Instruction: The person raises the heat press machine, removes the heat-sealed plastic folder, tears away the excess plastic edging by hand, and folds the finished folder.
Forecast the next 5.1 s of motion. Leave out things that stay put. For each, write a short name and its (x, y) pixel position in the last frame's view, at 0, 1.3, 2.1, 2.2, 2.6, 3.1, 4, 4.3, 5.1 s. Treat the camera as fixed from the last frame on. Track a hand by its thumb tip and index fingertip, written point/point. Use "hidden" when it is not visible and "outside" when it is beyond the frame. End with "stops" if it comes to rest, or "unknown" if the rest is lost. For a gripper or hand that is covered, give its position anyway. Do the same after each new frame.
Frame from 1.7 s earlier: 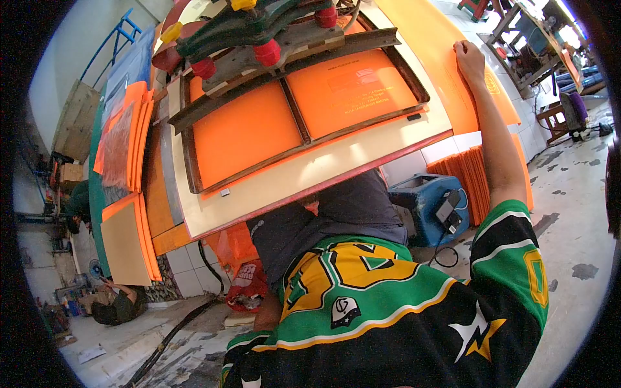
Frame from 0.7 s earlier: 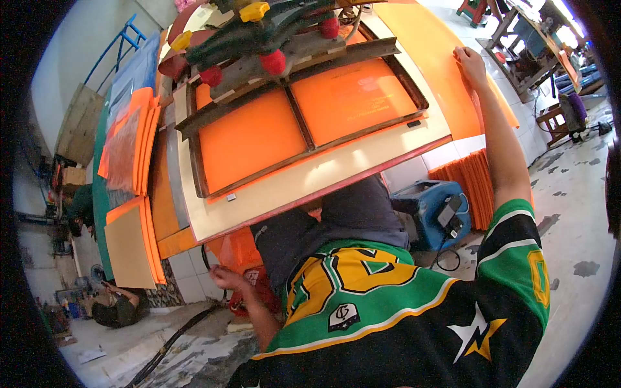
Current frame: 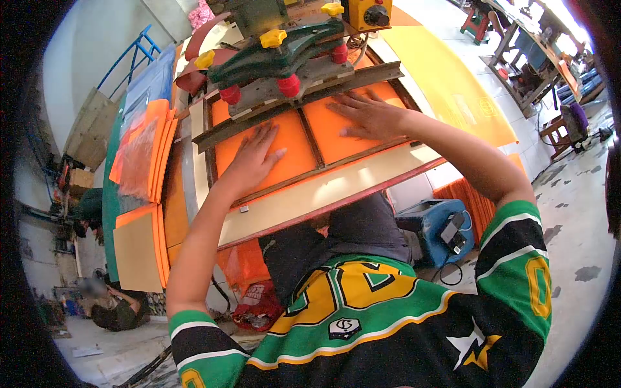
left hand: (281, 153)/(275, 129) (286, 125)/(274, 104) (287, 126)/(268, 101) stops
right hand: (343, 136)/(332, 103) (322, 118)/(321, 84) stops

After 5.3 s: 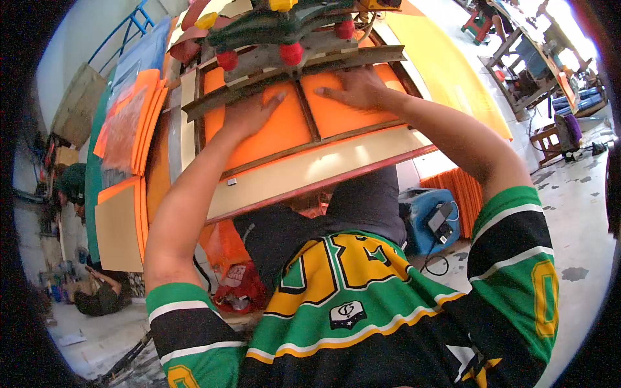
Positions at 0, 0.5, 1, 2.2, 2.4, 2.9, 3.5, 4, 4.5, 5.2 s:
left hand: (284, 98)/(266, 72) (275, 91)/(264, 71) (273, 88)/(261, 67) (265, 83)/(258, 68) (267, 83)/(260, 67) (268, 91)/(258, 72) (280, 138)/(256, 94) (280, 149)/(259, 92) (282, 150)/(261, 91) (267, 152)/(260, 97)
right hand: (320, 94)/(325, 61) (322, 75)/(321, 60) (319, 67)/(319, 54) (321, 72)/(323, 52) (321, 72)/(324, 49) (322, 69)/(322, 50) (329, 126)/(329, 75) (333, 133)/(328, 76) (334, 133)/(328, 76) (360, 131)/(335, 77)

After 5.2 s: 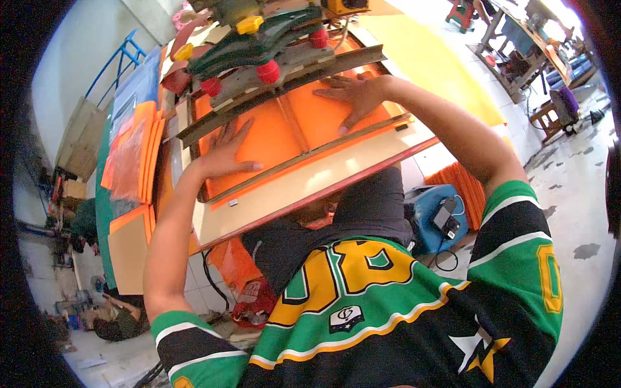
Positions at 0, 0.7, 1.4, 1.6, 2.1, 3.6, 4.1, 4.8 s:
right hand: (347, 139)/(318, 90) (383, 129)/(343, 94) (300, 91)/(292, 75) (294, 90)/(287, 76) (295, 90)/(285, 76) (360, 91)/(351, 85) (427, 91)/(434, 100) (422, 101)/(424, 110)

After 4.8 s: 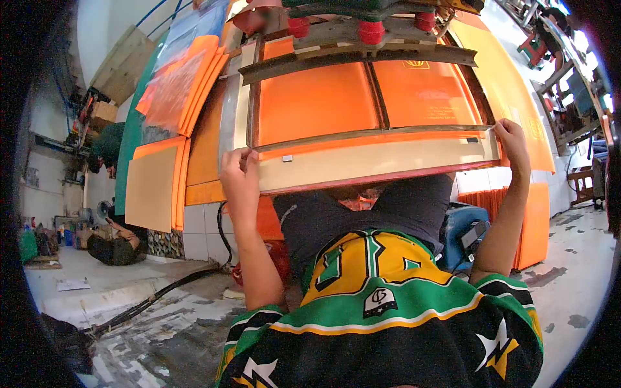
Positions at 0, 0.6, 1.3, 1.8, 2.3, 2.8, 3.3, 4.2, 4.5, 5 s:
left hand: (256, 151)/(247, 151) (258, 157)/(255, 163) stops

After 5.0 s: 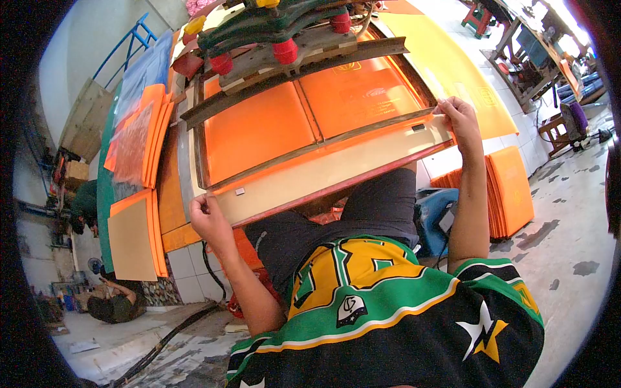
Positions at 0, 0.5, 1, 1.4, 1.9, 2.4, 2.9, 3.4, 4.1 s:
orange plastic folder with gold emblem: (307, 105) (306, 106) (306, 106) (304, 109) (303, 110) (303, 110) (306, 118) (303, 150) (293, 161)
left hand: (208, 191)/(210, 200) (206, 192)/(208, 201) (204, 198)/(207, 202) (204, 198)/(205, 202) (204, 198)/(204, 200) (204, 198)/(204, 202) (209, 208)/(210, 216) (205, 257)/(203, 263) (192, 252)/(200, 263)
right hand: (441, 100)/(438, 109) (443, 103)/(441, 114) (443, 106)/(441, 115) (442, 105)/(443, 116) (444, 106)/(445, 117) (444, 107)/(445, 118) (450, 111)/(450, 121) (448, 162)/(455, 167) (466, 139)/(471, 125)

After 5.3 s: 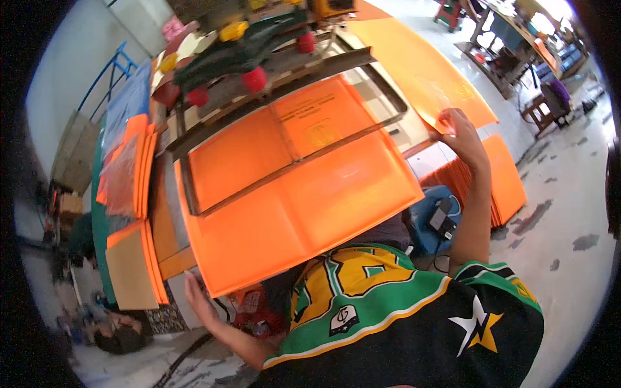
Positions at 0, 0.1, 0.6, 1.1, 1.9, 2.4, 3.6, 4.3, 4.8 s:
orange plastic folder with gold emblem: (282, 181) (282, 181) (277, 181) (280, 182) (261, 223) (259, 223) (249, 231) (252, 238) (256, 236)
left hand: (186, 274)/(200, 280) (186, 277)/(201, 277) (194, 277)/(196, 275) (208, 279)/(199, 276) (183, 316)/(173, 286) (205, 327)/(197, 300) (189, 329)/(182, 307) (171, 324)/(181, 303) (188, 335)/(187, 299)
right hand: (441, 131)/(443, 119) (436, 135)/(441, 121) (422, 145)/(429, 146) (415, 146)/(419, 137) (402, 167)/(409, 163) (381, 181)/(384, 173) (362, 215)/(367, 201) (383, 196)/(387, 187) (366, 200)/(371, 189)

